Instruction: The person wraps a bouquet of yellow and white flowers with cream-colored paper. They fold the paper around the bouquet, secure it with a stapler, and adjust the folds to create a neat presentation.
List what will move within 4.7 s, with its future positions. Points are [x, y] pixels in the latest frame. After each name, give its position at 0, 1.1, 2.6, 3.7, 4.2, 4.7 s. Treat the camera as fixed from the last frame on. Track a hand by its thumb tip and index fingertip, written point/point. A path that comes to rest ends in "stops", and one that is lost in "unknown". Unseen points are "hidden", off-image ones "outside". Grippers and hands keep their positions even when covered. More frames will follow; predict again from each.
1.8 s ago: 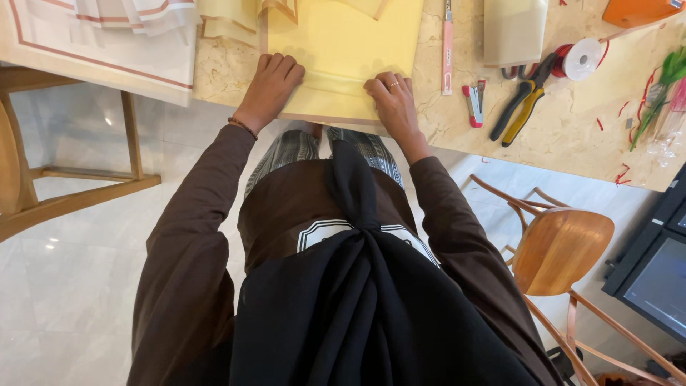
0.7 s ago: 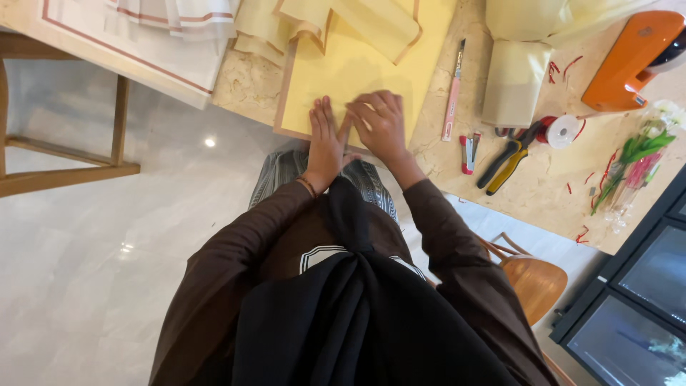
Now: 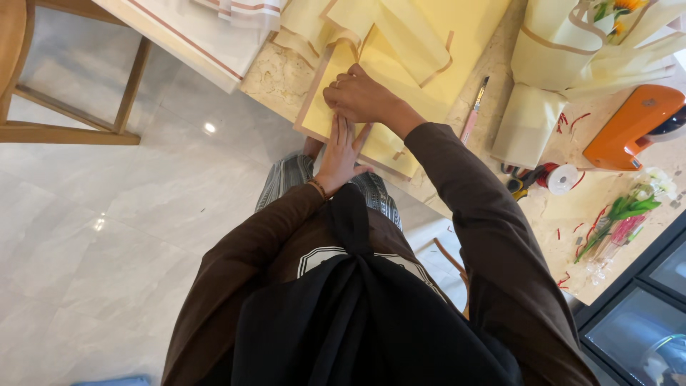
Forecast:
small pink stapler: [475, 184] [475, 184] [476, 211] [451, 193] [469, 169] [464, 179]
folded cream paper piece: [354, 123] [382, 131] [425, 193] [384, 165] [408, 151] [440, 140]
left hand: [383, 176]/[380, 119] [407, 126]/[398, 114] [443, 197]/[433, 195] [424, 193]/[416, 189] [442, 135]/[435, 130] [435, 78]/[398, 62]
right hand: [334, 108]/[332, 112] [409, 111]/[412, 110] [456, 235]/[464, 200] [436, 214]/[447, 200] [453, 180]/[469, 166] [441, 131]/[461, 114]

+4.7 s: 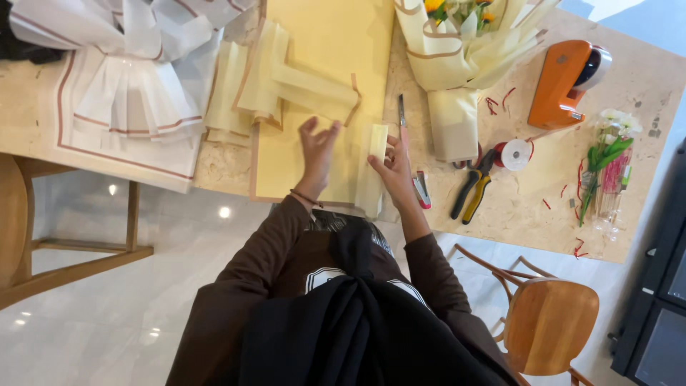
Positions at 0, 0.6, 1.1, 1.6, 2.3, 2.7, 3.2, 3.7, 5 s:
wrapped yellow and white bouquet: [456, 54] [456, 54] [456, 54] [456, 54] [467, 65] [473, 78] [512, 85] stops
folded cream paper piece: [372, 169] [391, 81] [392, 97] stops
folded cream paper piece: [316, 91] [348, 93] [353, 103] stops
folded cream paper piece: [265, 71] [265, 71] [266, 60] [410, 118] [486, 208] [441, 169] [398, 159] [379, 151] [414, 153]
folded cream paper piece: hidden hidden hidden hidden [554, 212] [504, 170] [478, 163] [509, 147] [517, 163]
left hand: [341, 123]/[313, 120] [354, 99]/[323, 84] [267, 97]/[256, 51] [416, 169]/[413, 109] [480, 108]/[435, 101] [439, 123]/[407, 110] [441, 141]/[424, 120] [409, 115]/[382, 105] [444, 134]/[423, 113]
right hand: [370, 161]/[384, 140] [390, 100]/[400, 77] [422, 164]/[418, 154] [410, 126]/[428, 110] [538, 212]/[516, 199] [482, 177]/[482, 154] [452, 167]/[446, 135] [480, 163]/[500, 139] [449, 134]/[461, 126]

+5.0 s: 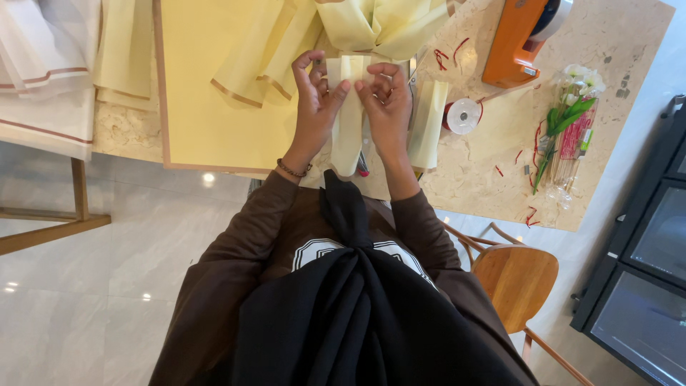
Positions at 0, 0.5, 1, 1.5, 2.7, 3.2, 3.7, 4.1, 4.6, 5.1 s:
folded cream paper piece: [347, 113] [346, 131] [338, 106] [326, 84] [358, 95] [370, 123] [368, 120] [337, 131] [336, 96] [339, 94]
left hand: [348, 88]/[324, 62] [356, 100]/[361, 93] [337, 82]/[336, 58] [326, 65]/[321, 39] [370, 74]/[376, 51] [380, 99]/[375, 74] [382, 108]/[377, 91] [348, 100]/[342, 93] [343, 46]/[329, 49] [345, 46]/[340, 48]
right hand: [360, 89]/[371, 79] [358, 112]/[367, 100] [348, 139]/[354, 131] [350, 149]/[350, 158] [362, 134]/[370, 105] [381, 100]/[383, 82] [380, 107]/[388, 90] [343, 100]/[347, 98] [353, 58]/[353, 57] [354, 54]/[355, 53]

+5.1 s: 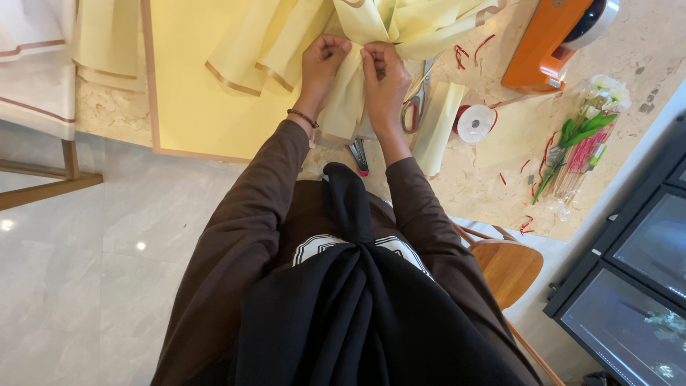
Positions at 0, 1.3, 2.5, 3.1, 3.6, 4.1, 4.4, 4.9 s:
small pink stapler: [358, 158] [358, 158] [358, 158] [344, 154] [373, 167] [376, 171] [379, 157] [377, 191]
folded cream paper piece: [345, 94] [392, 307] outside hidden [314, 358] outside [325, 268] [289, 128]
left hand: [357, 40]/[351, 42] [397, 166]/[368, 104] [397, 140]/[384, 127] [361, 120]/[346, 111] [360, 151]/[347, 138] [362, 162]/[353, 162] [363, 137]/[350, 133] [322, 105]/[314, 98]
right hand: [365, 53]/[366, 52] [459, 119]/[450, 121] [456, 145]/[429, 152] [333, 167]/[348, 153] [378, 185]/[371, 145] [376, 184]/[377, 153] [379, 157]/[377, 135] [446, 143]/[450, 139]

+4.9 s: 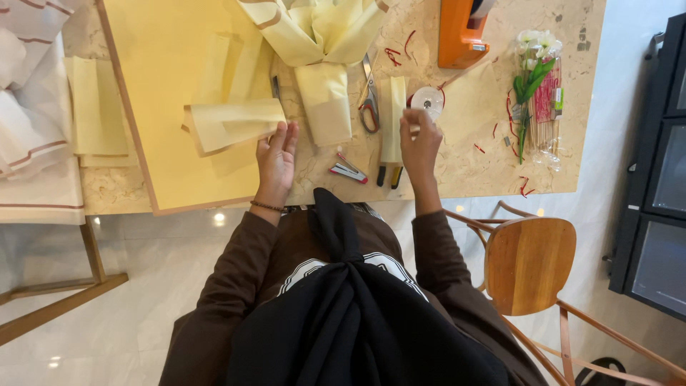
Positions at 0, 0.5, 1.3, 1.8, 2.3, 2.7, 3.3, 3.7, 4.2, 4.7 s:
folded cream paper piece: [236, 123] [267, 108] stops
folded cream paper piece: [393, 120] [397, 114] [326, 142] [305, 126] [298, 126] [291, 134] [285, 160] [275, 166] [258, 177] [267, 166]
left hand: [284, 125]/[277, 125] [310, 129]/[315, 126] [348, 118]/[349, 101] [319, 102]/[313, 89] [299, 95]/[303, 92] [316, 110]/[299, 99] [308, 122]/[305, 108] [311, 136]/[302, 123] [300, 144]/[294, 133] [290, 134]/[289, 131]
right hand: [404, 125]/[405, 119] [393, 117]/[402, 94] [329, 104]/[330, 87] [319, 127]/[337, 86] [320, 123]/[322, 100] [324, 118]/[323, 105] [318, 119]/[317, 111] [311, 133]/[314, 114] [306, 139]/[310, 121] [301, 133]/[299, 130]

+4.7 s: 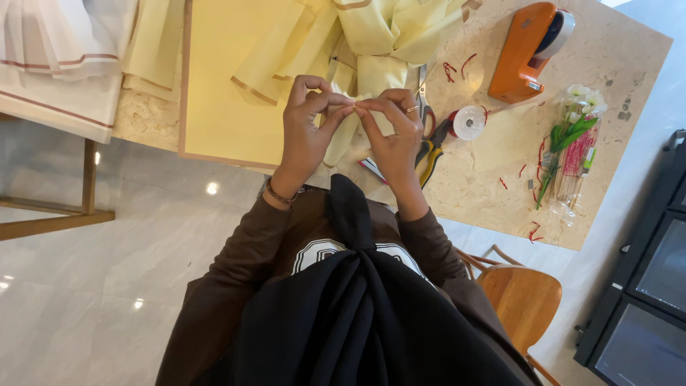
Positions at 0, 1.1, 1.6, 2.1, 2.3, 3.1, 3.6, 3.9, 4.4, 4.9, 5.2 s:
folded cream paper piece: [343, 127] [341, 111] [340, 100] [336, 101] [337, 104] [347, 112] [346, 119] [348, 126] [348, 133] [343, 147] [344, 109]
left hand: [350, 111]/[351, 107] [324, 95]/[329, 93] [329, 85]/[335, 80] [316, 83]/[326, 69] [354, 108]/[353, 85] [340, 84]/[328, 79] [359, 109]/[360, 96] [362, 119]/[359, 105] [351, 114]/[358, 104] [347, 111]/[337, 106] [353, 69]/[352, 69]
right hand: [362, 112]/[361, 109] [352, 71]/[346, 66] [353, 62]/[350, 59] [351, 66]/[348, 65] [347, 65]/[346, 63] [366, 77]/[362, 78] [362, 110]/[371, 99] [359, 120]/[369, 109] [359, 115]/[364, 112] [351, 113]/[350, 107] [358, 72]/[354, 66]

